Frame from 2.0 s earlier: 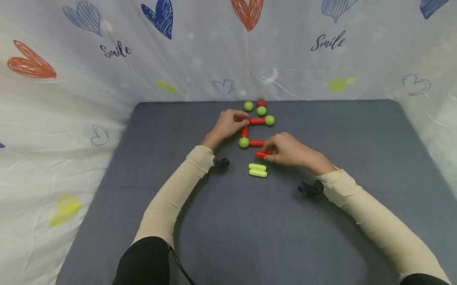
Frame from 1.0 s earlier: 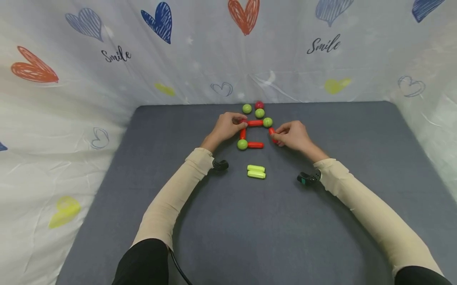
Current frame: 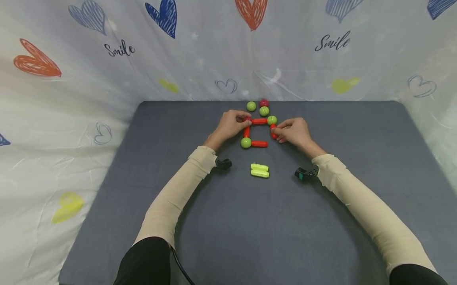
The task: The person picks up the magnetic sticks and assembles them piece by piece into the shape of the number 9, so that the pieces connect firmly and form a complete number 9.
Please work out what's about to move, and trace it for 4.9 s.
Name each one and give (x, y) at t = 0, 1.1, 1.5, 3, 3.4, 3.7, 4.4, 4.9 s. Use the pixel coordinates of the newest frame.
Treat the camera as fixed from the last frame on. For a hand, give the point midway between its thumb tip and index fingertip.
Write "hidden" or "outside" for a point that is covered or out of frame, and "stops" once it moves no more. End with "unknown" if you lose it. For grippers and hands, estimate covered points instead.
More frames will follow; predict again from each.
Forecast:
green magnetic ball: (264, 111) (264, 111) (264, 111) (264, 110) (277, 109) (291, 115) (275, 144) (272, 144)
left hand: (250, 119) (244, 130) (246, 144) stops
right hand: (273, 130) (273, 130) (272, 131) (262, 109) (275, 108) (289, 113) (273, 143) (271, 143)

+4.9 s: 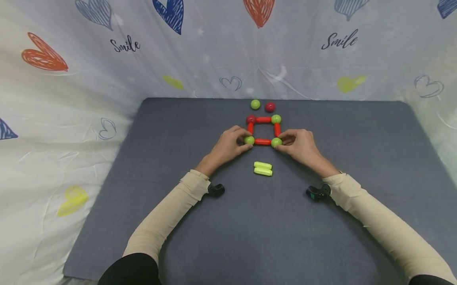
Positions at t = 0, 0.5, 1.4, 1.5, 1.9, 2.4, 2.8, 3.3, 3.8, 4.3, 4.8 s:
right hand: (275, 142) (275, 141) (275, 128) (275, 128) (275, 128) (275, 127) (275, 127) (275, 124) (260, 160) (258, 166) (260, 169)

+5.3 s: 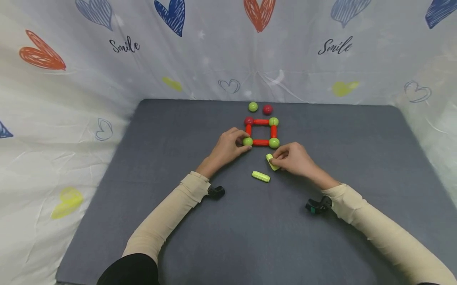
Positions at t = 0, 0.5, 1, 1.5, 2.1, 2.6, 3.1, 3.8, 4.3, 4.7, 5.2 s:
lime magnetic stick: (272, 162) (277, 157) (276, 154) (276, 154) (276, 155) (278, 155) (278, 155) (277, 154) (276, 150) stops
green magnetic ball: (253, 107) (253, 107) (253, 107) (253, 107) (253, 107) (255, 107) (252, 107) (231, 116) (247, 138) (268, 161) (276, 164)
right hand: (270, 161) (277, 155) (275, 153) (273, 154) (274, 154) (275, 154) (275, 154) (275, 153) (274, 149) stops

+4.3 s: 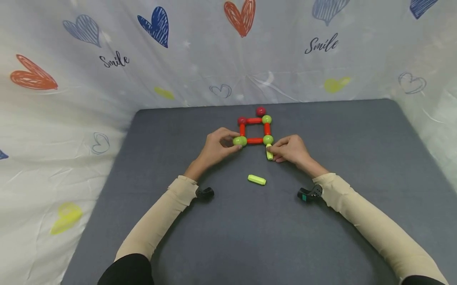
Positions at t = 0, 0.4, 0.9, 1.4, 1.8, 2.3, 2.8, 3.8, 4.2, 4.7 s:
green magnetic ball: (238, 142) (259, 164) (268, 166) (270, 164) stops
lime magnetic stick: (257, 180) (257, 180) (257, 180) (257, 180) (257, 180) (257, 180) (257, 179) (254, 165) stops
left hand: (238, 141) (260, 166) (268, 165) (268, 166) (269, 166) (266, 166) (260, 175) (255, 167) (257, 167) (250, 161)
right hand: (267, 151) (268, 150) (268, 150) (268, 150) (268, 149) (271, 159) (269, 164) stops

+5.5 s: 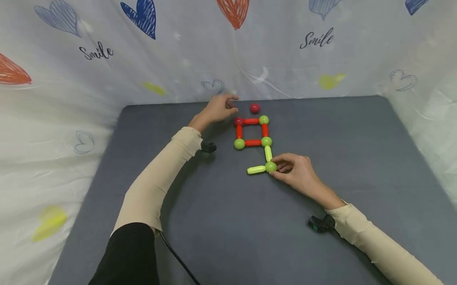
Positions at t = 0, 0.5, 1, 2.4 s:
red magnetic ball: (255, 108) (255, 108) (248, 105) (233, 167)
left hand: (237, 104) (253, 107) (250, 106) (234, 168)

